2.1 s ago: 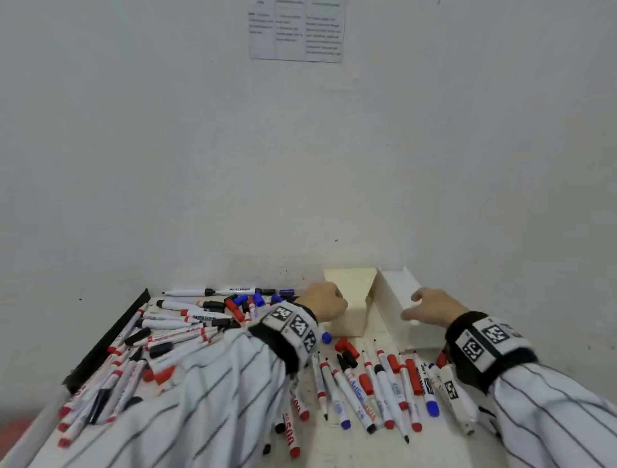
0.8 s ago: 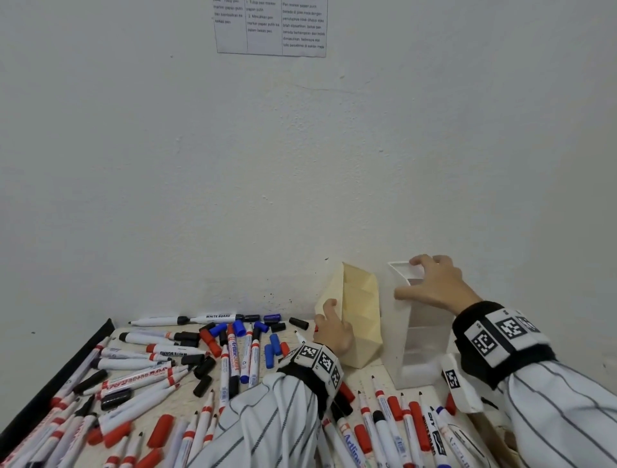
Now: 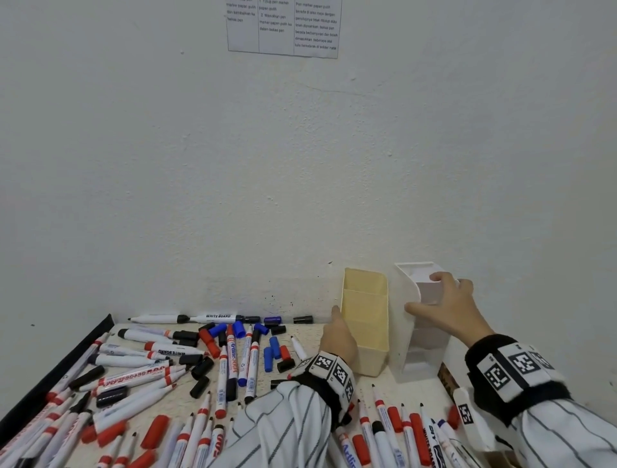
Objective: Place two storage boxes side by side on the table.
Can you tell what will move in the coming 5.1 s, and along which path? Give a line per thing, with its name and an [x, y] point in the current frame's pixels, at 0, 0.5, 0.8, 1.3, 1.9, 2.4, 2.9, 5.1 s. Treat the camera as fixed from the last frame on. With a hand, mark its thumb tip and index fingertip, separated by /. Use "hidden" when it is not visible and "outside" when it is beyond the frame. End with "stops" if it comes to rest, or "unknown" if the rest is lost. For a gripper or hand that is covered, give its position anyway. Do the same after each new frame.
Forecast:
cream storage box: [365, 321] [350, 308] [325, 299] [374, 315] [378, 329] [378, 329] [378, 329] [393, 365]
white storage box: [419, 321] [412, 312] [391, 307] [431, 316] [426, 316] [423, 303] stops
left hand: [346, 333]/[337, 305] [326, 316]/[332, 304] [302, 298]/[303, 295] [348, 318]/[350, 308] [338, 327]/[339, 320] [352, 316]/[349, 313] [345, 327]/[347, 319] [351, 319]/[348, 315]
right hand: [405, 306]/[428, 279] [398, 298]/[427, 273] [374, 290]/[402, 267] [416, 287]/[446, 270] [407, 295]/[435, 274] [401, 284]/[432, 269] [403, 288]/[428, 265] [382, 380]/[382, 374]

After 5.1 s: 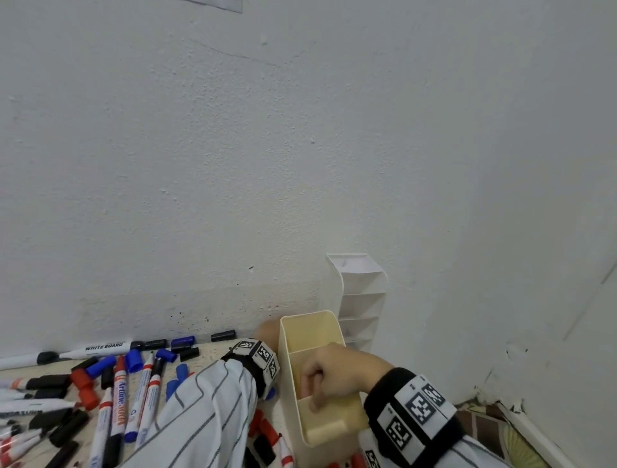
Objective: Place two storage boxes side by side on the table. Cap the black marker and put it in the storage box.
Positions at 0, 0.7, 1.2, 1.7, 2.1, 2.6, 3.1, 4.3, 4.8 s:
cream storage box: [320, 388] [300, 343] [298, 333] [291, 336] stops
white storage box: [356, 303] [356, 303] [356, 303] [356, 306] [348, 300] [345, 303] [340, 311] stops
black whiteboard marker: hidden hidden hidden hidden hidden hidden hidden [188, 400] [155, 393]
black marker cap: hidden hidden hidden hidden hidden hidden hidden [256, 430] [223, 351]
left hand: [279, 328]/[277, 324] [244, 338]/[237, 337] [206, 363]/[200, 356] [216, 362]/[199, 363] [216, 368]/[196, 368] [219, 398]/[201, 383] outside/[204, 432] [209, 385]/[206, 380] [161, 382]/[171, 369]
right hand: [309, 406]/[307, 401] [278, 364]/[276, 346] [283, 370]/[275, 326] [324, 311]/[364, 280] [321, 306]/[377, 272] [328, 307]/[342, 295] [269, 463]/[258, 458] [258, 435]/[251, 424] [225, 351]/[225, 325]

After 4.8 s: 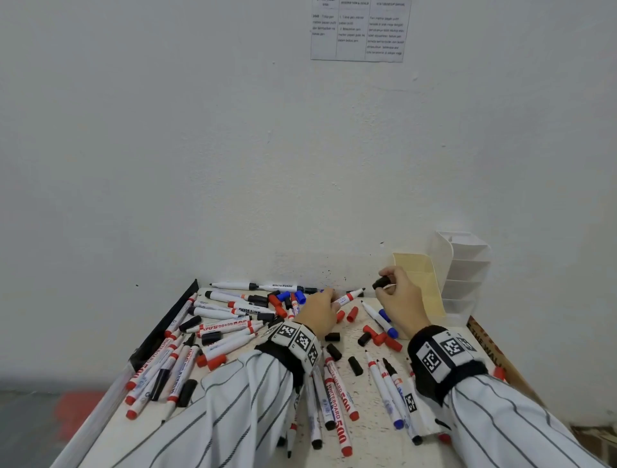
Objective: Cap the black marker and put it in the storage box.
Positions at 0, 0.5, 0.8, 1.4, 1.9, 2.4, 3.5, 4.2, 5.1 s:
black whiteboard marker: [336, 304] [317, 312] [315, 309] [323, 313] [407, 244] [422, 264] [415, 272] [415, 272] hidden
black marker cap: [382, 283] [345, 299] [340, 297] [344, 298] [428, 228] [426, 255] [419, 265] stops
black whiteboard marker: hidden hidden hidden hidden hidden hidden [294, 300] [307, 311] [332, 307]
black marker cap: hidden hidden hidden hidden hidden hidden [335, 341] [341, 290] [348, 295]
left hand: [338, 300]/[339, 296] [317, 306]/[322, 306] [323, 316]/[318, 305] [334, 300]/[328, 321] [327, 316]/[321, 312] [324, 316]/[316, 312] [299, 304]/[292, 312] [298, 319]/[302, 308] [340, 295]/[339, 320]
right hand: [378, 286]/[378, 271] [340, 300]/[340, 293] [339, 277]/[336, 301] [343, 282]/[346, 303] [423, 226]/[421, 224] [428, 257]/[422, 251] [340, 344]/[330, 338] [343, 293]/[336, 287] [349, 275]/[354, 298]

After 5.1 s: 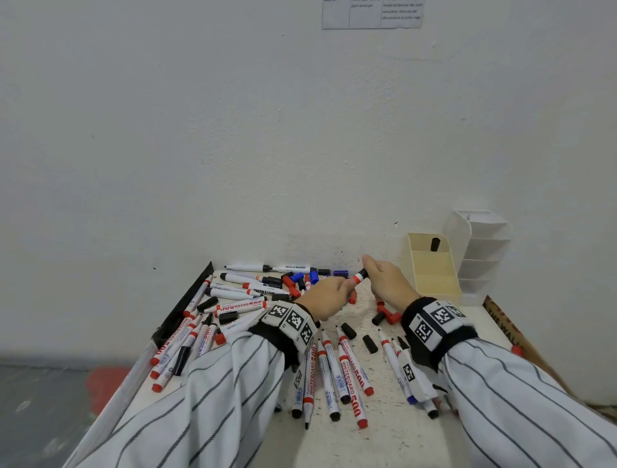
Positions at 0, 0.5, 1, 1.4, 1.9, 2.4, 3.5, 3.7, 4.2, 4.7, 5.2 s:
black whiteboard marker: [347, 287] [346, 287] [349, 286] [356, 287] [423, 241] [443, 240] hidden hidden hidden hidden hidden
black marker cap: [363, 274] [361, 274] [366, 274] [370, 275] [444, 223] [455, 220] [448, 245] stops
red whiteboard marker: hidden hidden hidden hidden hidden hidden hidden hidden [313, 293] [320, 296] [338, 299]
red marker cap: hidden hidden hidden hidden hidden hidden hidden hidden [393, 321] [395, 300] [376, 287]
left hand: [355, 275]/[354, 299] [354, 272]/[353, 299] [360, 272]/[360, 293] [369, 281]/[365, 297] [353, 329]/[334, 326] [342, 286]/[335, 301] [320, 288]/[323, 294] [316, 286]/[318, 297] [317, 301]/[313, 286] [323, 301]/[321, 291] [338, 302]/[339, 292]
right hand: [363, 254]/[369, 278] [358, 254]/[365, 278] [365, 254]/[373, 279] [366, 256]/[380, 277] [439, 218]/[435, 216] [456, 220]/[452, 215] [393, 320]/[393, 309] [394, 324]/[395, 310] [392, 316]/[394, 307] [395, 308]/[387, 301] [373, 291]/[362, 278]

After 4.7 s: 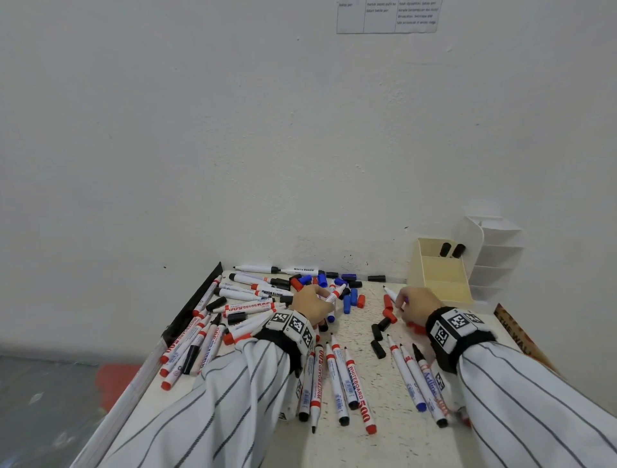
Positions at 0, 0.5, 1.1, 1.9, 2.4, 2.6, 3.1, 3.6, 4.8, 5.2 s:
red whiteboard marker: [329, 299] [347, 304] [371, 308] [385, 311] [377, 295] [392, 283] [440, 253] [456, 274] [457, 281] [457, 281]
red marker cap: [404, 306] [387, 293] [392, 298] [402, 298] [403, 276] [412, 264] [466, 236] [469, 263] [467, 271] [467, 271]
black whiteboard marker: hidden hidden hidden hidden hidden hidden hidden hidden [316, 309] [330, 318]
black marker cap: hidden hidden hidden hidden hidden hidden hidden hidden [370, 314] [356, 308]
left hand: [332, 305]/[329, 294] [347, 306]/[348, 295] [375, 313]/[370, 300] [387, 297]/[384, 319] [342, 316]/[328, 313] [339, 348]/[320, 328] [341, 346]/[324, 339] [339, 319]/[330, 327] [322, 308]/[318, 310] [334, 320]/[332, 314]
right hand: [404, 313]/[396, 306] [382, 296]/[372, 282] [388, 272]/[396, 301] [401, 274]/[403, 303] [400, 259]/[400, 278] [409, 251]/[407, 258] [461, 231]/[456, 229] [466, 260]/[463, 254] [368, 319]/[370, 313] [356, 310]/[353, 300]

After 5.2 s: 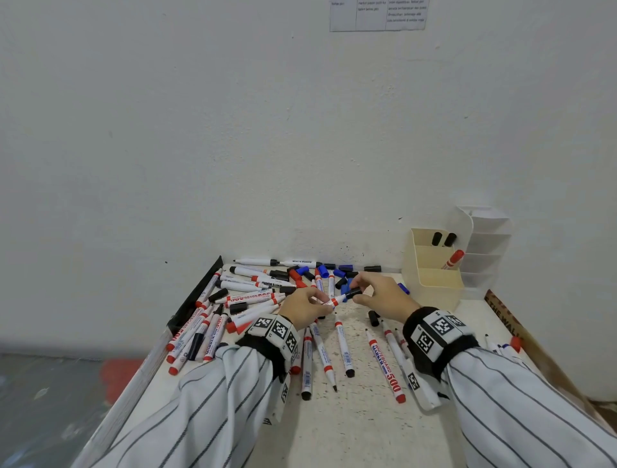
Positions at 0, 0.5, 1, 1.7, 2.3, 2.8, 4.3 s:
black whiteboard marker: [328, 305] [339, 308] [345, 307] [347, 307] [432, 226] [436, 240] hidden
black marker cap: [353, 294] [361, 299] [363, 296] [363, 292] [457, 208] [440, 225] [440, 237]
black whiteboard marker: hidden hidden hidden [352, 348] [353, 354] [338, 314] [320, 291]
left hand: [332, 306]/[329, 301] [346, 315]/[340, 301] [345, 297]/[347, 308] [349, 290]/[354, 314] [362, 335]/[337, 325] [345, 292]/[334, 302] [322, 296]/[318, 295]
right hand: [352, 296]/[349, 287] [359, 278]/[370, 303] [365, 281]/[364, 297] [359, 275]/[362, 296] [454, 205]/[451, 203] [443, 224]/[437, 223] [365, 279]/[355, 271]

